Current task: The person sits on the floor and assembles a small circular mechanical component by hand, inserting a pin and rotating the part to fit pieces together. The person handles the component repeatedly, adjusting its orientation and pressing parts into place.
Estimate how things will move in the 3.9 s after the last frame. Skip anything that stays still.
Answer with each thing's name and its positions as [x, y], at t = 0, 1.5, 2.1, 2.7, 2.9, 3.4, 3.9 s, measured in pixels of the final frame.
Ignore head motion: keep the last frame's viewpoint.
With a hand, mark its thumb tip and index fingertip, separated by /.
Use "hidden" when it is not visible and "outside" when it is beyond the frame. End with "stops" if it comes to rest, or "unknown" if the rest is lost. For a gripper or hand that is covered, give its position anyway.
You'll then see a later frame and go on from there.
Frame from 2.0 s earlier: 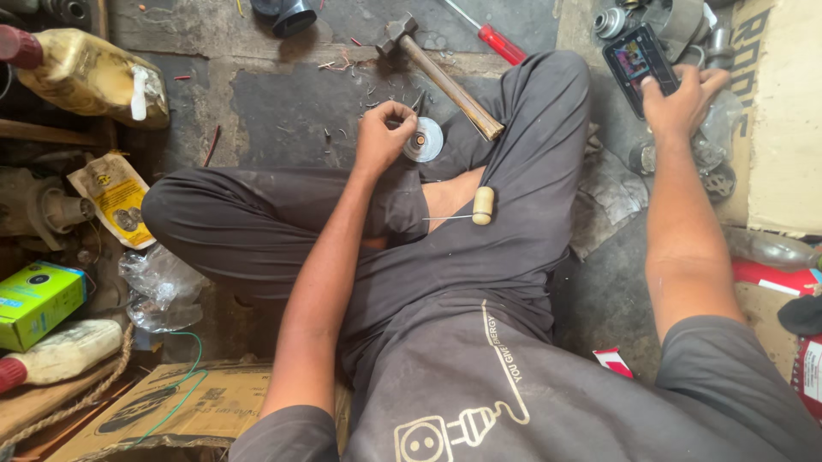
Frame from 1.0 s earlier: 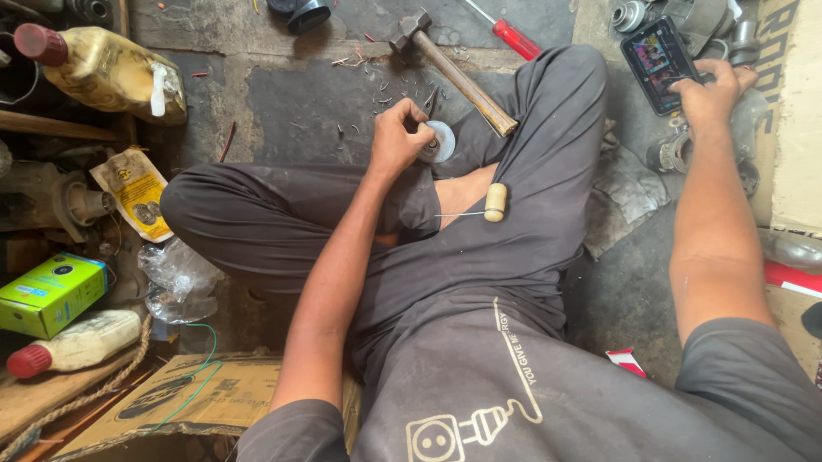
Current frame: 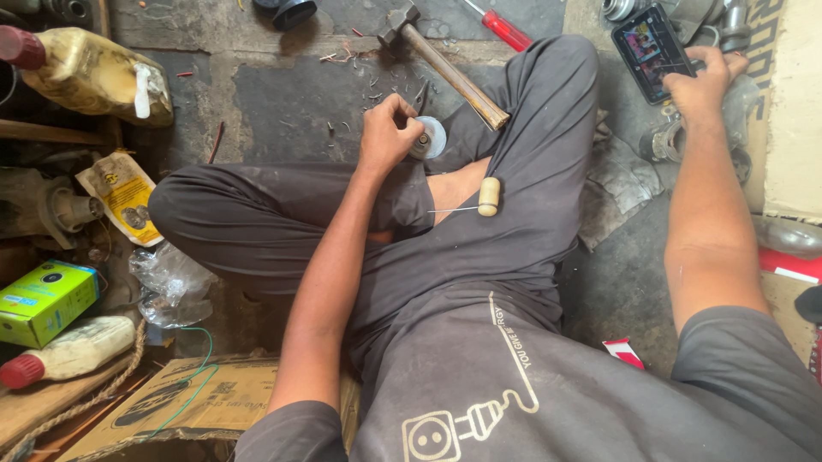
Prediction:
left hand: [415, 119]/[409, 116] [423, 121]/[422, 116] [414, 120]/[418, 116] [428, 120]/[428, 115] [426, 118]/[428, 113] [424, 115]/[422, 114] [424, 116]/[421, 116]
right hand: [664, 86]/[685, 53] [689, 68]/[690, 55] [680, 74]/[693, 50] [678, 68]/[697, 58] [685, 68]/[700, 51] [688, 68]/[701, 52] [726, 37]/[735, 31]

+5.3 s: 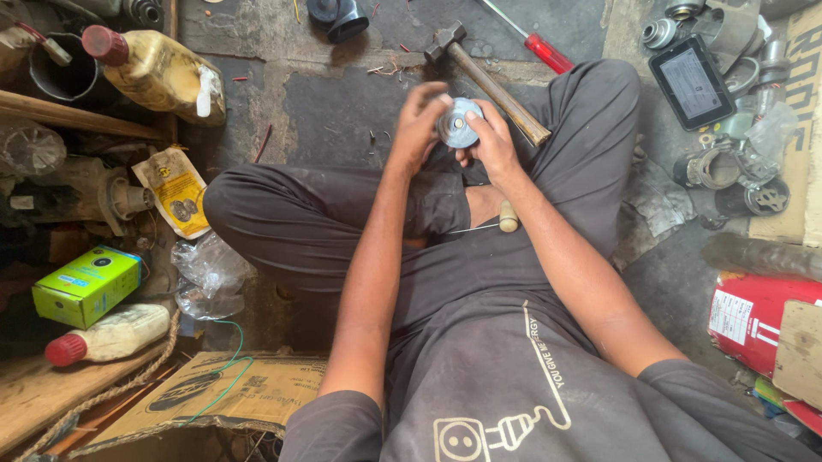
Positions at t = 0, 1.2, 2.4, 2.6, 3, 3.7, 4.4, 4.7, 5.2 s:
round silver metal disc component: [459, 123] [471, 133] stops
left hand: [442, 99]/[442, 85] [458, 114]/[483, 103] [460, 116]/[484, 103] [459, 114]/[485, 101] [461, 112]/[482, 98] [456, 103]/[482, 104] [459, 113]/[480, 106] stops
right hand: [470, 114]/[460, 108] [479, 125]/[465, 117] stops

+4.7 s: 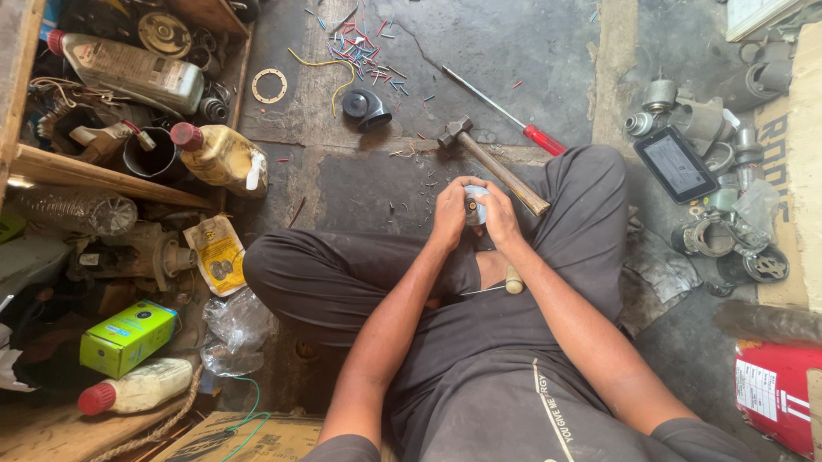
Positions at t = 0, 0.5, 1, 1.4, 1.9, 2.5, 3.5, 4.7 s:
left hand: [461, 186]/[481, 186] [459, 186]/[482, 186] [461, 190]/[481, 186] [460, 189]/[482, 184] [457, 185]/[479, 185] [457, 182]/[479, 185] [458, 189]/[462, 183] [461, 188]/[465, 180]

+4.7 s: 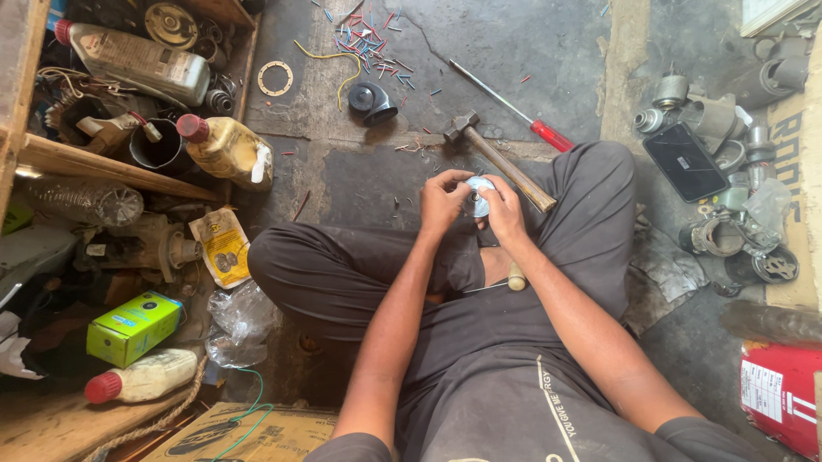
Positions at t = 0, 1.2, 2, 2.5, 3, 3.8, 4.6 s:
left hand: [465, 183]/[469, 174] [460, 180]/[459, 176] [456, 180]/[455, 180] [459, 179]/[453, 178] [461, 173]/[465, 181] [463, 183]/[459, 185] [465, 183]/[460, 187]

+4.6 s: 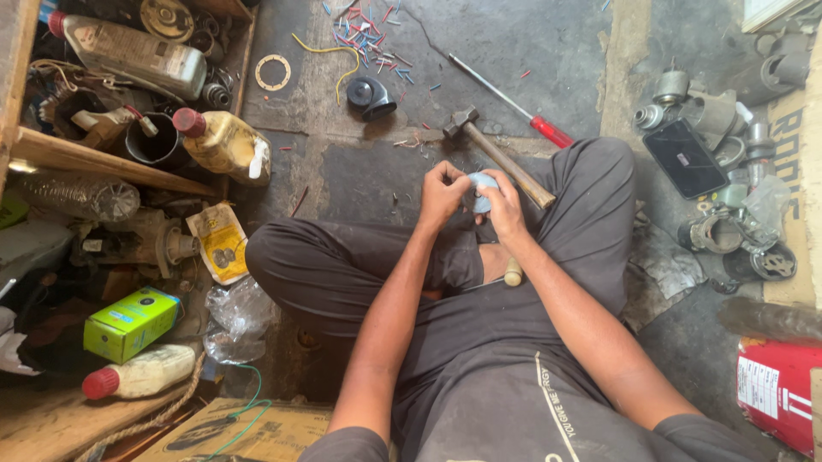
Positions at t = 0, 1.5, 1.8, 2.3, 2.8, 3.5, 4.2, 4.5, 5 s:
left hand: [467, 178]/[462, 182] [463, 175]/[455, 178] [462, 177]/[453, 179] [423, 167]/[436, 175] [464, 172]/[466, 171] [463, 178]/[463, 177] [468, 179]/[466, 176] [466, 170]/[466, 170] [463, 172]/[474, 171]
right hand: [483, 189]/[476, 179] [475, 187]/[477, 174] [475, 190]/[476, 175] [481, 187]/[480, 171] [483, 187]/[479, 172] [486, 187]/[481, 173] [489, 186]/[484, 171] [490, 184]/[484, 166] [466, 195]/[475, 177]

